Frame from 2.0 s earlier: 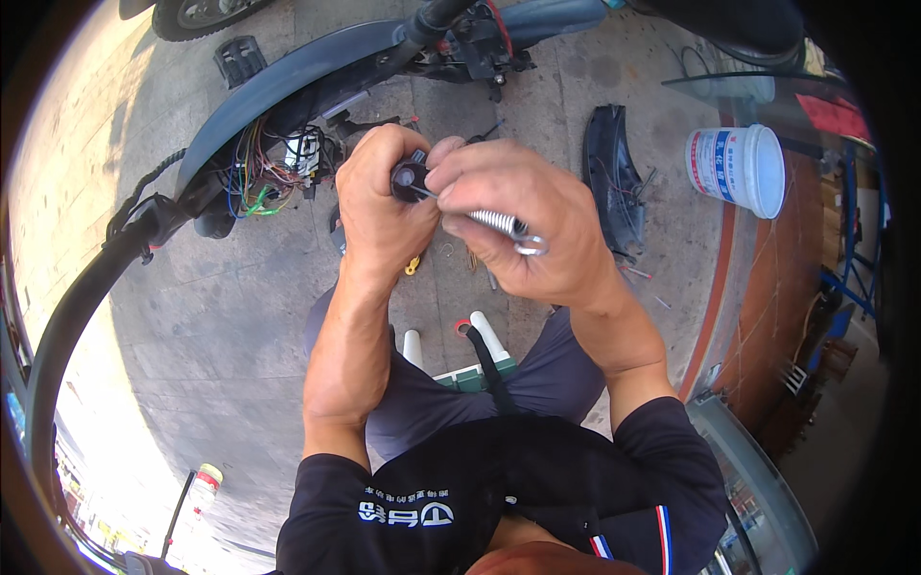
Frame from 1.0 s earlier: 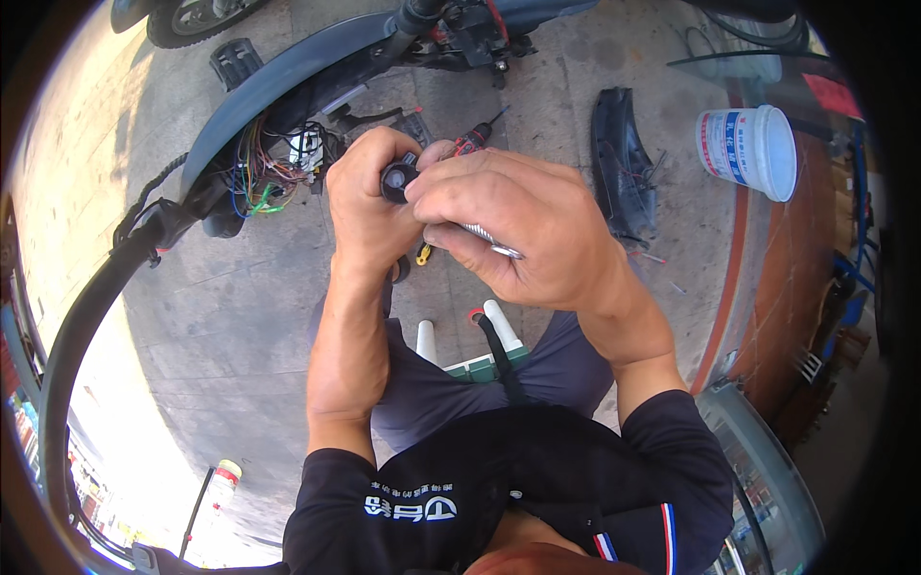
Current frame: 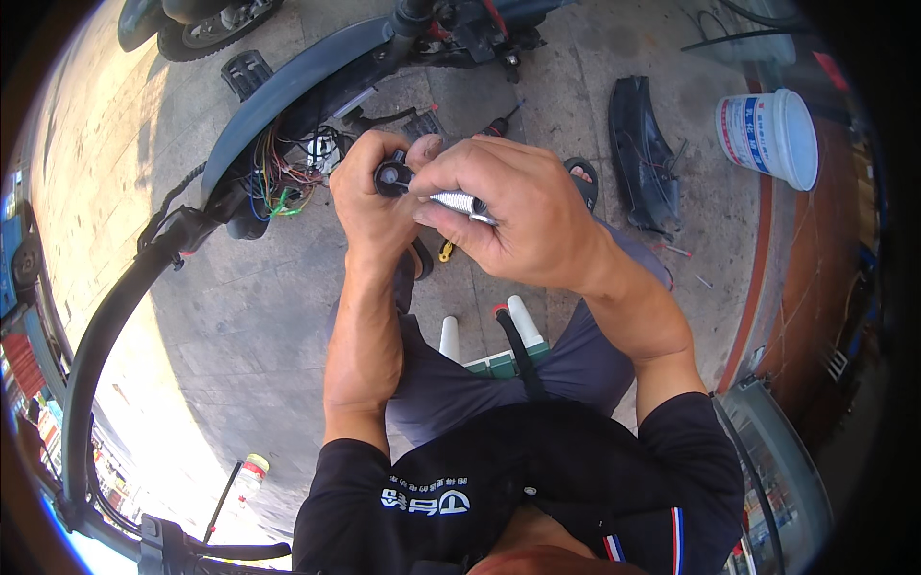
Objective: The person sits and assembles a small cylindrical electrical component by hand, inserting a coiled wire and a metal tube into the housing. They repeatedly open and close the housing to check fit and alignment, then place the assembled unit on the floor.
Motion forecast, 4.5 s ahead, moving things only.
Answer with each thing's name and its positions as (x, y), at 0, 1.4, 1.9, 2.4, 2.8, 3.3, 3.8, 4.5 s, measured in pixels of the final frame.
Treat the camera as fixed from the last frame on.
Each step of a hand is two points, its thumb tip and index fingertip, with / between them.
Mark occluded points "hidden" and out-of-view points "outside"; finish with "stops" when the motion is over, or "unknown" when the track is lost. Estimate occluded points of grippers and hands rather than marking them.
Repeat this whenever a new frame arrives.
black cylindrical housing: (391, 177) (410, 190) (426, 202) (438, 206) (448, 204) (409, 188) (432, 167) (409, 176)
silver coil spring with hook: (458, 203) (394, 253) (409, 283) (495, 269) (518, 259) (475, 233) (475, 224) (465, 203)
left hand: (441, 149)/(409, 156) (452, 153)/(444, 160) (476, 171)/(459, 174) (493, 171)/(463, 168) (498, 173)/(465, 175) (468, 152)/(437, 153) (469, 162)/(440, 157) (449, 175)/(420, 165)
right hand: (427, 221)/(430, 190) (435, 191)/(420, 156) (445, 204)/(427, 179) (447, 201)/(441, 182) (450, 191)/(455, 170) (454, 173)/(447, 130) (446, 230)/(427, 205) (439, 217)/(417, 184)

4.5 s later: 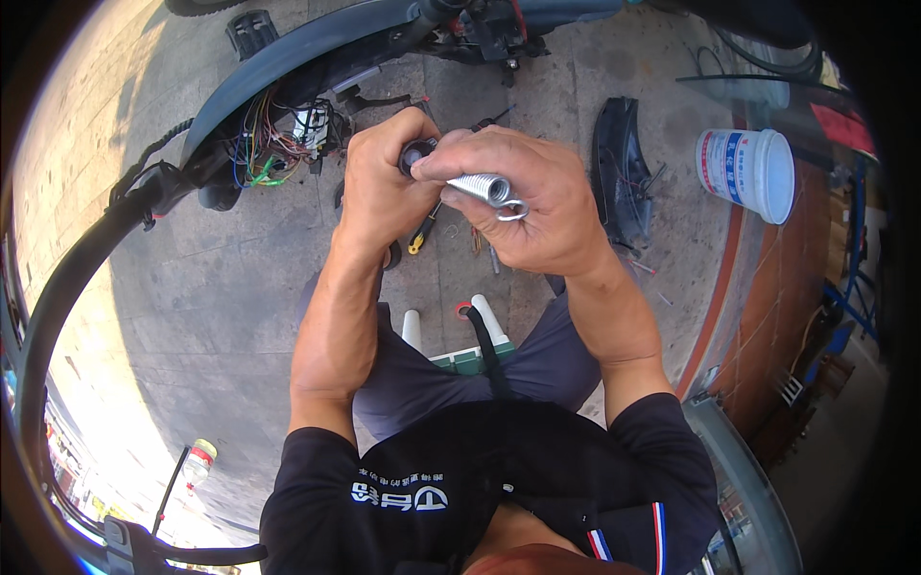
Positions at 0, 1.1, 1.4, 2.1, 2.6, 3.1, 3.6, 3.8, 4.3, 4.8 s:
black cylindrical housing: (414, 157) (399, 177) (397, 177) (404, 172) (416, 164) (428, 152) (414, 165) (425, 167) (422, 166) (438, 173)
silver coil spring with hook: (482, 188) (533, 200) (508, 204) (490, 197) (469, 177) (469, 155) (365, 164) (386, 175) (381, 174) (403, 179)
left hand: (454, 161)/(428, 147) (453, 166)/(426, 160) (448, 167)/(422, 159) (443, 165)/(423, 150) (450, 162)/(429, 146) (458, 147)/(444, 134) (477, 165)/(477, 147) (488, 159)/(472, 161) (489, 140)/(465, 149) (505, 155)/(476, 157)
right hand: (449, 200)/(440, 161) (474, 207)/(476, 162) (453, 212)/(453, 171) (442, 197)/(440, 161) (438, 179)/(436, 147) (459, 174)/(458, 123) (447, 179)/(434, 156) (451, 175)/(443, 155) (450, 181)/(445, 149) (452, 187)/(451, 161)

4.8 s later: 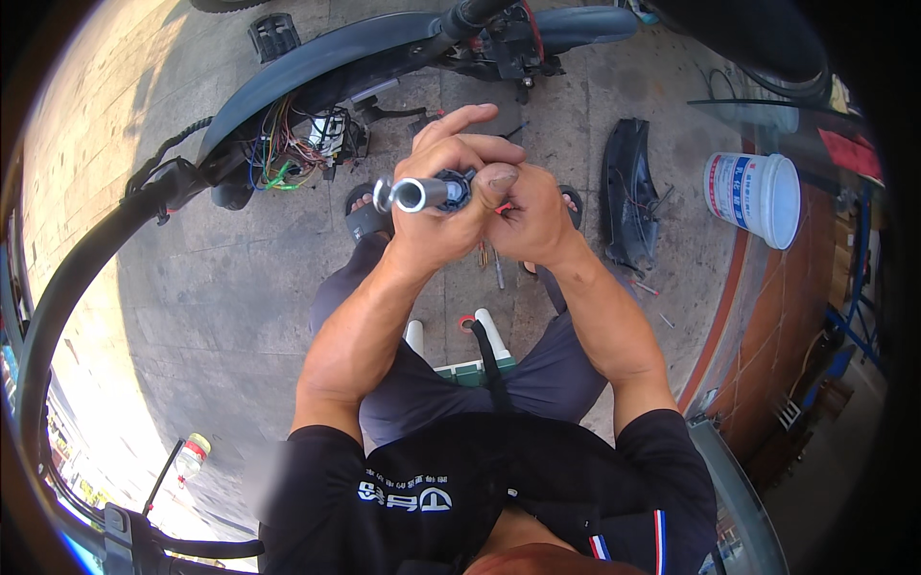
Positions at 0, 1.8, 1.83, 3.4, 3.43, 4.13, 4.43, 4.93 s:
black cylindrical housing: (452, 190) (465, 190) (466, 191) (488, 157) (467, 145) (444, 176) (457, 180) (468, 184)
silver coil spring with hook: (419, 194) (476, 215) (482, 218) (652, 182) (696, 198) (501, 152) (509, 159) (513, 160)
left hand: (518, 177)/(490, 177) (530, 178)/(492, 180) (531, 179)/(492, 181) (505, 151)/(482, 155) (494, 138)/(466, 148) (508, 160)/(486, 128) (520, 170)/(499, 145) (527, 171)/(507, 147)
right hand: (465, 203)/(465, 178) (474, 204)/(470, 177) (475, 204)/(471, 176) (667, 176)/(620, 144) (713, 199)/(669, 151) (468, 159)/(451, 134) (470, 178)/(459, 155) (474, 177)/(467, 143)

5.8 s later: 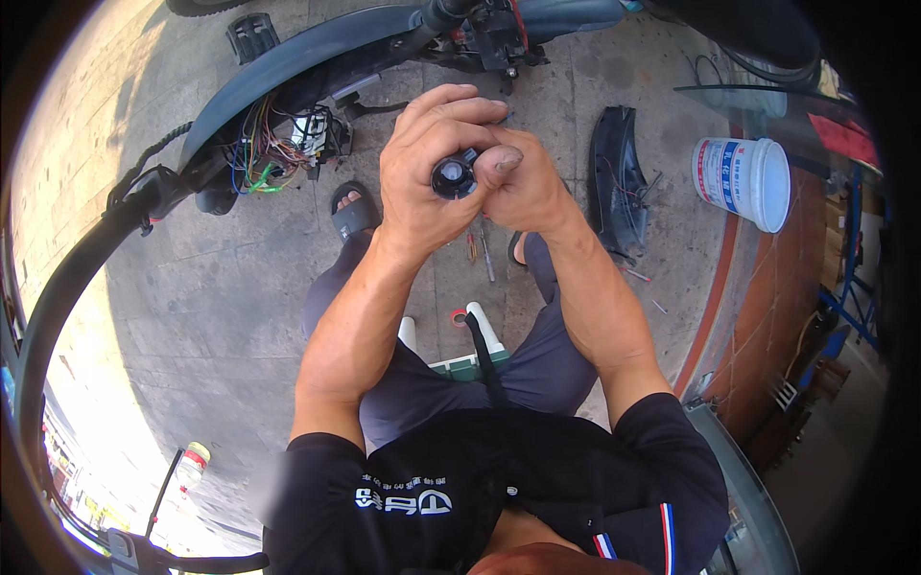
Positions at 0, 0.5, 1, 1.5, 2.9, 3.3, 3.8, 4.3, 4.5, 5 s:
black cylindrical housing: (453, 175) (466, 176) (473, 168) (463, 164) (448, 175) stops
right hand: (457, 175)/(447, 146) (462, 176)/(454, 143) (455, 193)/(434, 158) (447, 185)/(428, 148) (453, 170)/(441, 132) (455, 173)/(441, 138) (454, 175)/(442, 139) (454, 173)/(445, 140) stops

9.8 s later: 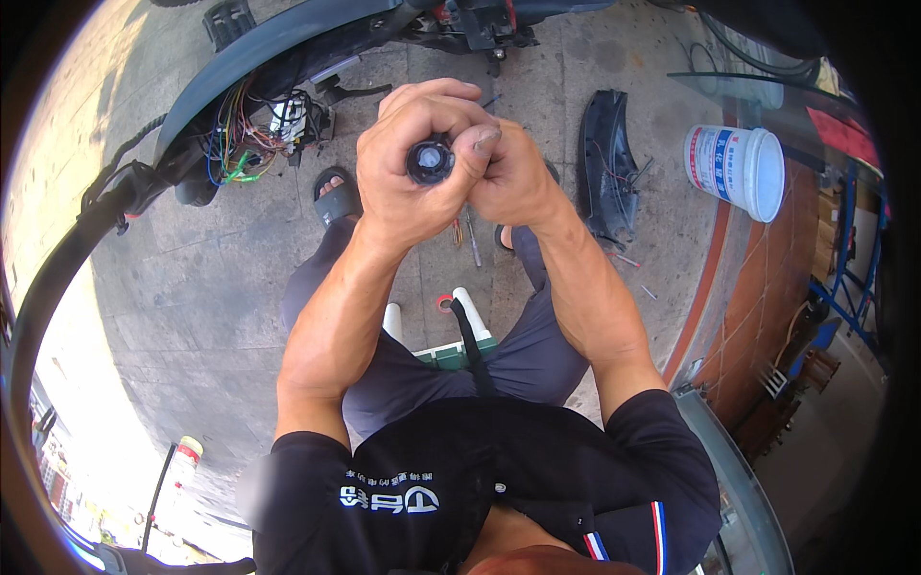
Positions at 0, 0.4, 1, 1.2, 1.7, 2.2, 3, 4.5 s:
black cylindrical housing: (430, 161) (423, 157) (429, 158) (406, 144) (423, 146) (414, 145) (399, 140) (383, 152)
silver coil spring with hook: hidden (482, 163) (476, 152) (475, 149) (632, 171) (516, 207) (489, 218) (505, 214)
left hand: (491, 139)/(471, 136) (490, 134)/(468, 131) (487, 136)/(464, 133) (471, 120)/(450, 117) (487, 131)/(454, 124) (474, 129)/(437, 121) (454, 110)/(409, 110) (436, 111)/(386, 115)
right hand: (441, 168)/(423, 131) (440, 169)/(422, 133) (437, 171)/(423, 145) (434, 158)/(424, 125) (683, 200)/(592, 152) (452, 219)/(460, 194) (445, 200)/(442, 195) (438, 200)/(442, 191)

